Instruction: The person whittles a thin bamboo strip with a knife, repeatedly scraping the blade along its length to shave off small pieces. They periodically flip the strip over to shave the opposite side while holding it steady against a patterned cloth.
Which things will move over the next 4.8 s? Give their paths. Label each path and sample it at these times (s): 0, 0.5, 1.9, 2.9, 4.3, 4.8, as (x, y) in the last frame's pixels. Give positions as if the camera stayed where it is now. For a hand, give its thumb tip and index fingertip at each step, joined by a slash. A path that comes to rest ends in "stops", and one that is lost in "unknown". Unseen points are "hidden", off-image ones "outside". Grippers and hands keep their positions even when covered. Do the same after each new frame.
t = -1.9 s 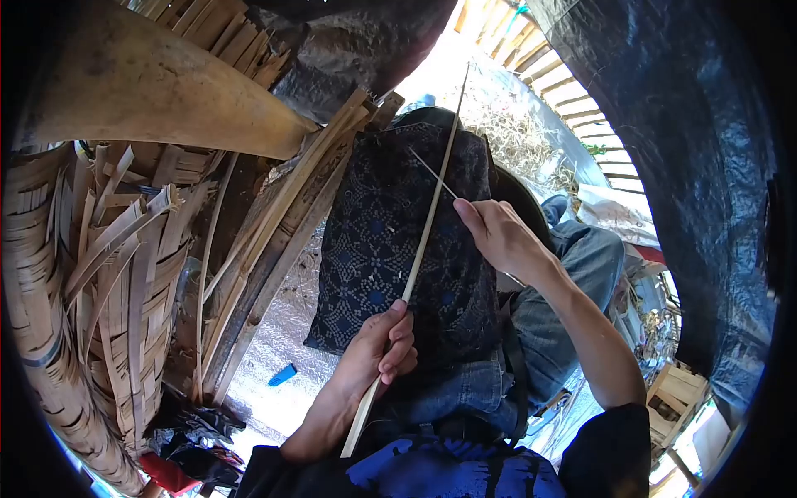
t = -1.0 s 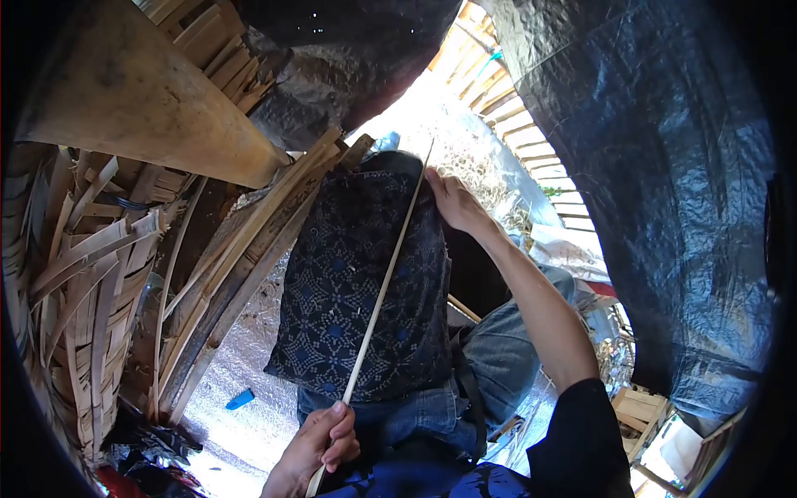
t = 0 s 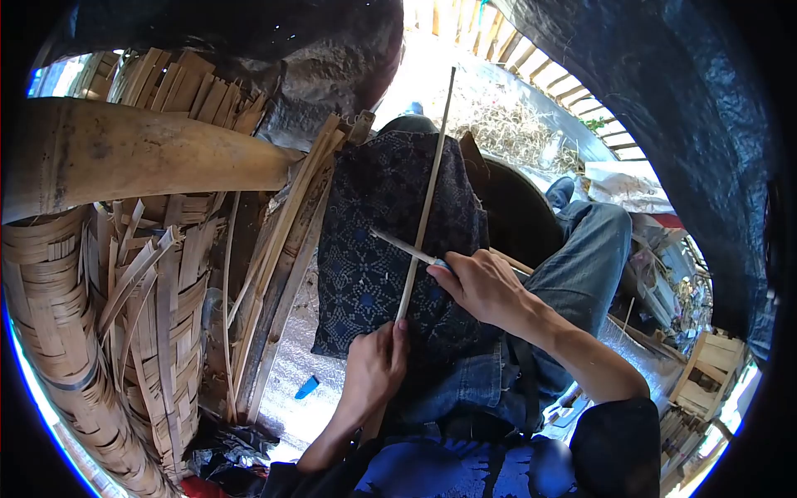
thin bamboo strip: (417, 249) (420, 251) (405, 292) (413, 235) (432, 230) (399, 251)
small knife with blue handle: (430, 259) (435, 220) (420, 244) (478, 201) (508, 194) (434, 231)
left hand: (401, 323)/(400, 346) (401, 326)/(403, 357) (385, 366)/(389, 395) (392, 330)/(394, 361) (408, 334)/(399, 362) (372, 300)/(374, 339)
right hand: (431, 270)/(460, 278) (440, 235)/(463, 253) (424, 254)/(455, 274) (486, 208)/(494, 227) (512, 199)/(514, 223) (437, 244)/(462, 256)

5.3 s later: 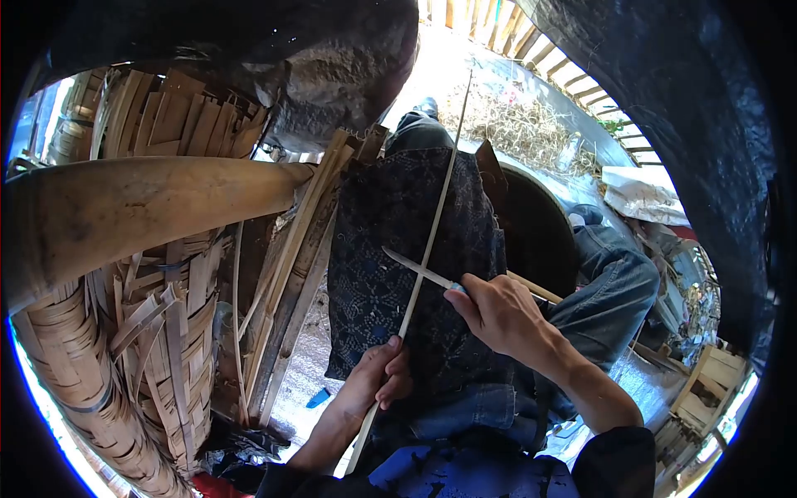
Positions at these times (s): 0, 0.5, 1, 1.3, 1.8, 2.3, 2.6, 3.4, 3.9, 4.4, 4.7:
thin bamboo strip: (420, 276) (427, 265) (422, 276) (414, 303) (428, 289) (441, 292) (442, 297) (425, 279) (424, 270) (424, 269) (432, 273)
small knife with blue handle: (445, 283) (449, 253) (451, 221) (460, 175) (485, 245) (468, 291) (472, 259) (468, 275) (454, 280) (446, 270) (466, 214)
right hand: (449, 296)/(477, 303) (450, 263)/(479, 278) (455, 225)/(480, 247) (468, 180)/(482, 202) (492, 256)/(502, 269) (469, 299)/(490, 314) (470, 269)/(488, 289) (476, 281)/(489, 293) (456, 290)/(484, 303) (445, 281)/(476, 291) (462, 225)/(487, 245)

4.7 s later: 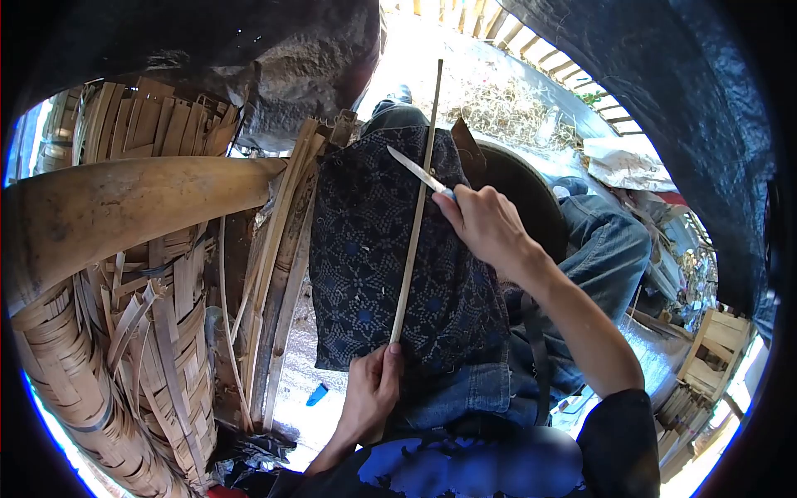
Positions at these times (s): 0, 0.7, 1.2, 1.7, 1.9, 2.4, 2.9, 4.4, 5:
thin bamboo strip: (412, 251) (416, 241) (405, 261) (397, 301) (376, 295) (383, 281) (385, 296) (410, 281) (410, 280)
small knife with blue handle: (441, 188) (443, 211) (435, 189) (456, 125) (494, 128) (429, 259) (424, 277) (451, 255) (447, 245)
left hand: (394, 345)/(397, 375) (394, 345)/(396, 374) (384, 373)/(389, 403) (377, 441)/(386, 460) (368, 414)/(378, 439) (372, 395)/(379, 421) (380, 398)/(385, 423) (395, 362)/(401, 393) (397, 369)/(395, 393)
right hand: (438, 199)/(467, 218) (439, 224)/(471, 242) (435, 197)/(468, 219) (456, 129)/(467, 129) (495, 128)/(497, 132) (433, 269)/(458, 253) (429, 286)/(461, 277) (456, 260)/(479, 263) (447, 256)/(477, 261)

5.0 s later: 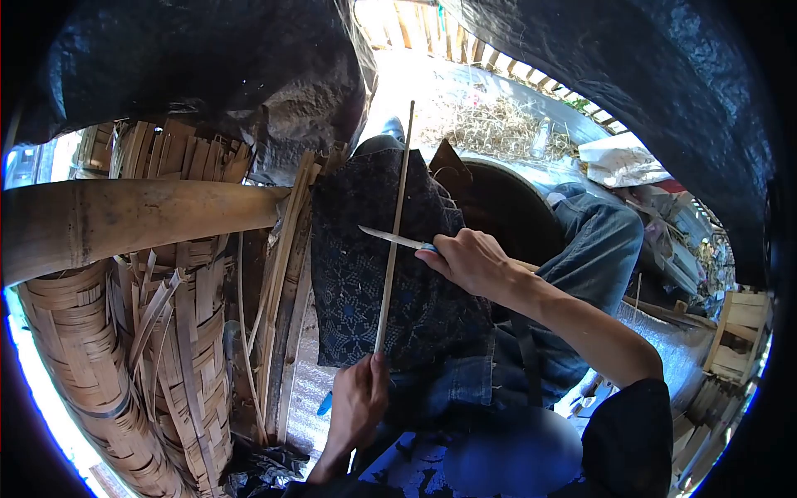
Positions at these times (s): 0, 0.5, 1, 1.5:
small knife with blue handle: (421, 245) (418, 244) (424, 192) (422, 231)
left hand: (379, 354)/(380, 381) (378, 359)/(384, 383) (378, 379)/(380, 403) (373, 380)/(376, 402)
right hand: (420, 254)/(452, 258) (420, 249)/(452, 259) (423, 202)/(451, 220) (421, 236)/(453, 250)

